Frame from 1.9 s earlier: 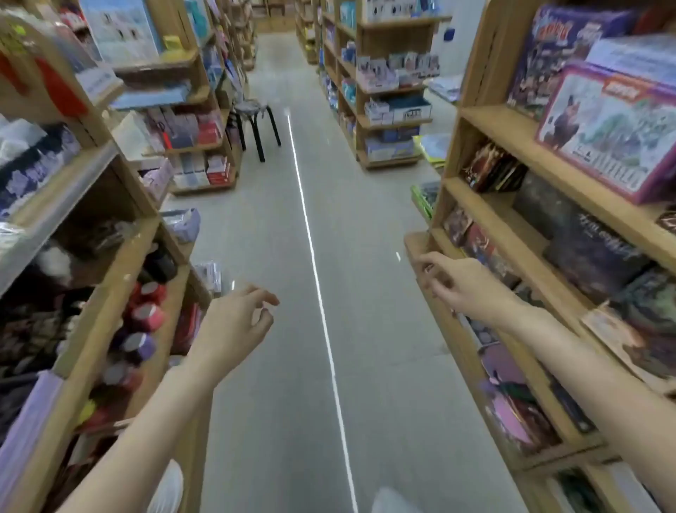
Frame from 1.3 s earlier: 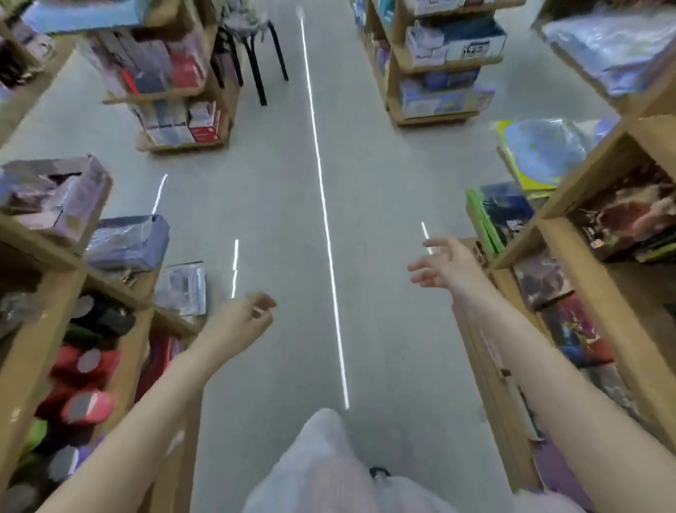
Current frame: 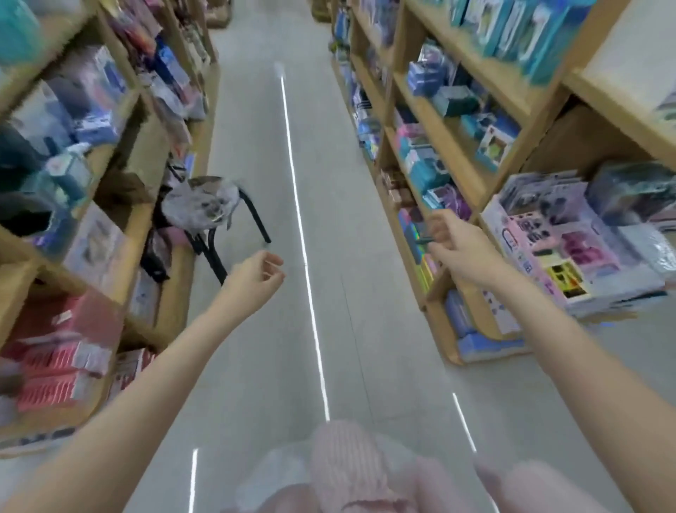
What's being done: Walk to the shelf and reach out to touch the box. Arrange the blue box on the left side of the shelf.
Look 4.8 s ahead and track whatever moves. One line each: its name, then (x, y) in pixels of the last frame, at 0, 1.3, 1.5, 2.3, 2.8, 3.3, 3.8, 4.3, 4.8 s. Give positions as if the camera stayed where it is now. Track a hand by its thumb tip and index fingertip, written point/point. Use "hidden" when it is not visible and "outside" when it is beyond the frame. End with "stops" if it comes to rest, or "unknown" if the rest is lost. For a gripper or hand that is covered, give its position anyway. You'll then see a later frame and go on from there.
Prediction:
teal box with yellow triangles: hidden (497, 9) (497, 9) (497, 9) (497, 9) (482, 9) outside stops
left hand: (277, 271)/(281, 264) outside outside outside outside outside outside outside outside
right hand: (429, 244)/(425, 220) outside outside outside outside outside outside outside outside

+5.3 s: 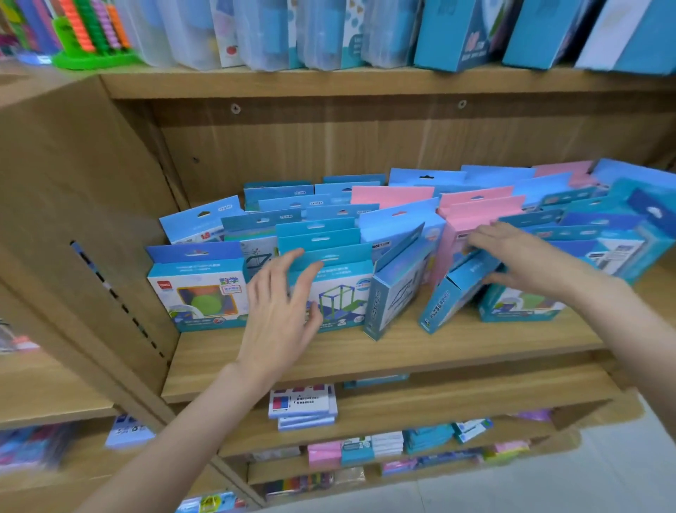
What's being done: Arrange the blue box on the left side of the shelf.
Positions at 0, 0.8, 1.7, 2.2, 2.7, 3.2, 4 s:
blue box with parallelogram drawings: (398, 283) (393, 315) (312, 334) (224, 332) (211, 326) (217, 308) (213, 310)
blue box with green circle picture: (201, 288) (201, 288) (201, 288) (192, 267) (283, 118) (423, 296) (412, 291)
teal box with yellow triangles: (459, 291) hidden (441, 282) (471, 254) stops
blue box with parallelogram drawings: (259, 235) (259, 235) (259, 235) (259, 235) (259, 235) (259, 235) (246, 247)
left hand: (308, 301)/(313, 264) (261, 297)/(257, 254) (284, 330)/(275, 283) (195, 359)/(186, 285) (182, 353)/(176, 284) (188, 328)/(182, 265) (194, 328)/(186, 263)
right hand: (480, 284)/(464, 255) (406, 314)/(401, 280) (430, 267)/(421, 221) (217, 254)/(217, 243) (332, 54)/(332, 52) (453, 259)/(451, 256) (244, 208)/(233, 209)

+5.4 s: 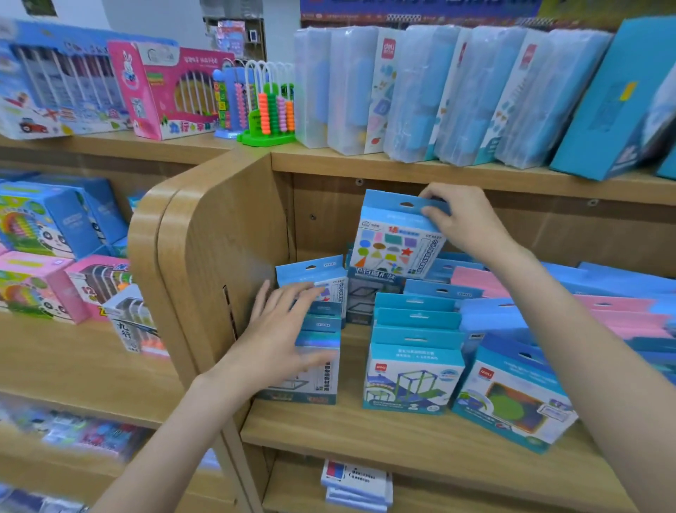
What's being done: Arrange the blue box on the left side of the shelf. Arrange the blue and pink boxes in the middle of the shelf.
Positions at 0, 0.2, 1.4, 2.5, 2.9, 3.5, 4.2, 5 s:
blue box with parallelogram drawings: (301, 365) (284, 355) stops
blue box with parallelogram drawings: (320, 311) (302, 306) stops
light blue box with colorful shapes: (399, 237) (428, 224) outside outside outside outside outside outside
light blue box with colorful shapes: (317, 279) (324, 280) (599, 282) outside outside outside outside outside
blue box with green circle picture: (669, 430) (669, 430) (669, 430) (669, 430) (669, 430) (669, 430) outside outside
left hand: (339, 351)/(325, 281) (319, 260)/(316, 235) (596, 219)/(608, 207) outside outside outside outside outside
right hand: (425, 204)/(417, 200) (474, 194)/(470, 186) outside outside outside outside outside outside

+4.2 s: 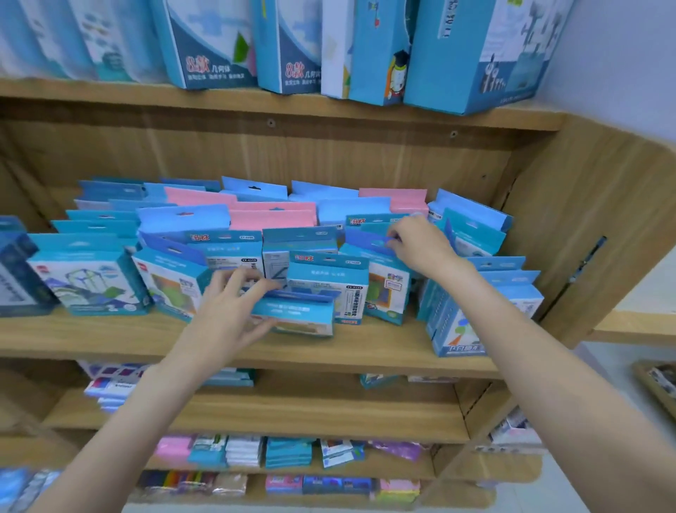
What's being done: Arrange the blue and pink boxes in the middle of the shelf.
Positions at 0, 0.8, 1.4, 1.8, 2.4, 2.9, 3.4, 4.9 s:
blue box with green circle picture: (172, 278) (172, 278) (172, 278) (172, 278) (170, 249) (179, 249) (189, 253) (179, 235)
teal box with yellow triangles: (227, 254) (227, 254) (227, 254) (227, 254) (227, 254) (220, 270) (256, 234) (323, 305)
blue box with green circle picture: (294, 312) (298, 300) (183, 355) (90, 338) (137, 313) (151, 313) (165, 304) (156, 297)
blue box with green circle picture: (377, 277) (394, 288) (281, 310) (171, 298) (145, 264) (171, 266) (181, 266) (176, 247)
blue box with parallelogram drawings: (296, 243) (296, 243) (296, 243) (296, 243) (296, 243) (296, 243) (296, 243) (237, 173)
left hand: (277, 322)/(275, 284) (278, 292)/(282, 255) (152, 345)/(151, 312) (47, 331)/(50, 294) (96, 299)/(102, 258) (144, 318)/(145, 266) (161, 300)/(150, 257) (159, 292)/(155, 238)
right hand: (395, 236)/(398, 245) (409, 226)/(407, 236) (281, 263)/(282, 270) (172, 256)/(179, 256) (163, 266)/(171, 253) (230, 229)/(238, 225) (290, 199)/(292, 197) (263, 136)/(263, 128)

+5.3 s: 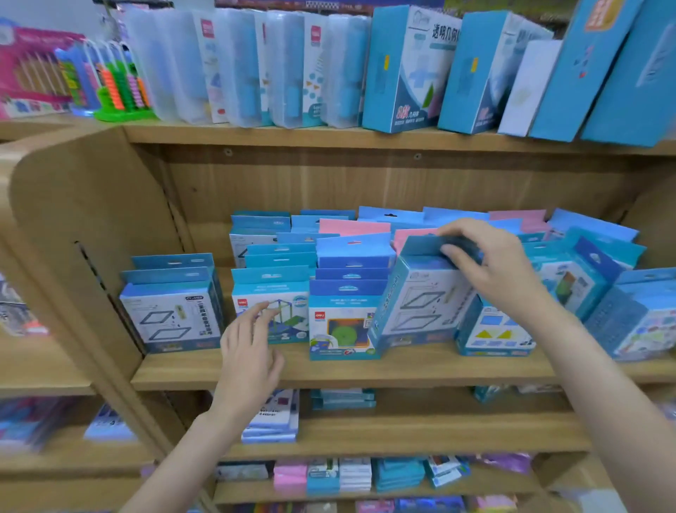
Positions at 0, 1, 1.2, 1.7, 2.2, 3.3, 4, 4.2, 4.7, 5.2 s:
blue box with parallelogram drawings: (171, 312) (171, 312) (171, 312) (180, 329) (185, 332) (180, 332) (160, 328) stops
blue box with parallelogram drawings: (175, 262) (175, 262) (175, 262) (188, 277) (183, 280) (178, 279) (166, 276) stops
blue box with parallelogram drawings: (425, 294) (162, 260) (173, 260) stops
blue box with parallelogram drawings: (259, 233) (259, 233) (259, 233) (254, 246) (217, 245) (184, 250) stops
teal box with yellow triangles: hidden hidden hidden hidden (261, 234) (201, 177) (453, 289) (449, 320) (456, 318) (567, 369)
left hand: (274, 349)/(275, 310) (143, 384)/(135, 347) (162, 389)/(161, 348) (163, 332)/(151, 276) (158, 350)/(163, 281) (156, 346)/(153, 279) (317, 319)/(327, 283) (356, 321)/(363, 287) (371, 363)/(369, 329) (419, 363)/(415, 329)
right hand: (444, 247)/(437, 238) (161, 301)/(163, 261) (188, 327)/(172, 267) (256, 226)/(258, 213) (202, 221)/(206, 219) (238, 153)/(240, 149) (461, 248)/(460, 232) (450, 285)/(440, 270) (461, 286)/(447, 273) (581, 348)/(563, 344)

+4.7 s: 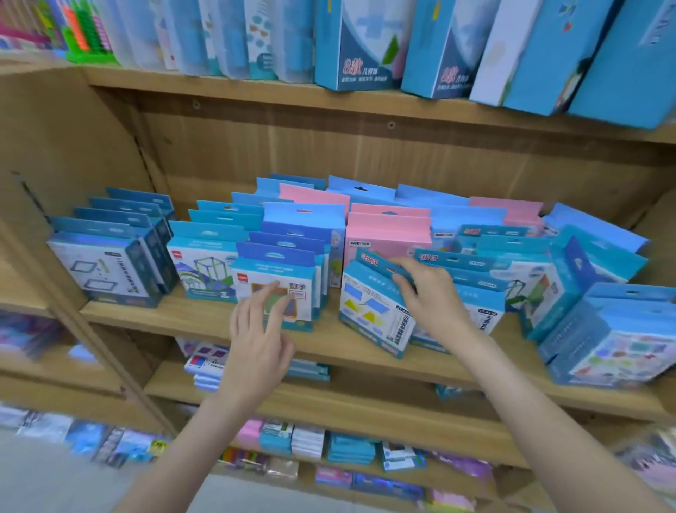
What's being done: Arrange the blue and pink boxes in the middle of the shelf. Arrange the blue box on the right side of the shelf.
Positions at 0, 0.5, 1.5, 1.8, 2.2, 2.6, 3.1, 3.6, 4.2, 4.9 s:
teal box with cube-frame picture: (207, 263) (207, 263) (207, 263) (207, 263) (207, 263) (207, 263) (207, 263) (207, 263) (207, 263) (221, 234)
teal box with yellow triangles: (473, 309) (473, 309) (444, 312) (451, 312) (451, 272) (456, 273) (456, 273) (456, 273) (456, 273) hidden
teal box with yellow triangles: (378, 301) (482, 377) (468, 343) (463, 342) (451, 325) (457, 325) (453, 327) (453, 327) (453, 327) hidden
teal box with cube-frame picture: (514, 270) (514, 270) (514, 270) (514, 270) (514, 270) (514, 273) (545, 183) (313, 279) (182, 281) (199, 274)
left hand: (280, 332)/(287, 299) (333, 342)/(339, 307) (420, 339)/(419, 280) (440, 359)/(407, 275) (434, 345)/(411, 271) (434, 334)/(413, 263) (403, 321)/(401, 266) (201, 316)/(189, 286) (166, 313)/(149, 260) (206, 292)/(208, 220)
right hand: (392, 270)/(383, 254) (496, 356)/(483, 348) (487, 307)/(477, 308) (490, 309)/(481, 315) (467, 287)/(459, 277) (515, 243)/(509, 241) (608, 160)/(597, 150) (332, 229)/(328, 213) (208, 230)/(209, 219) (319, 180)/(310, 184)

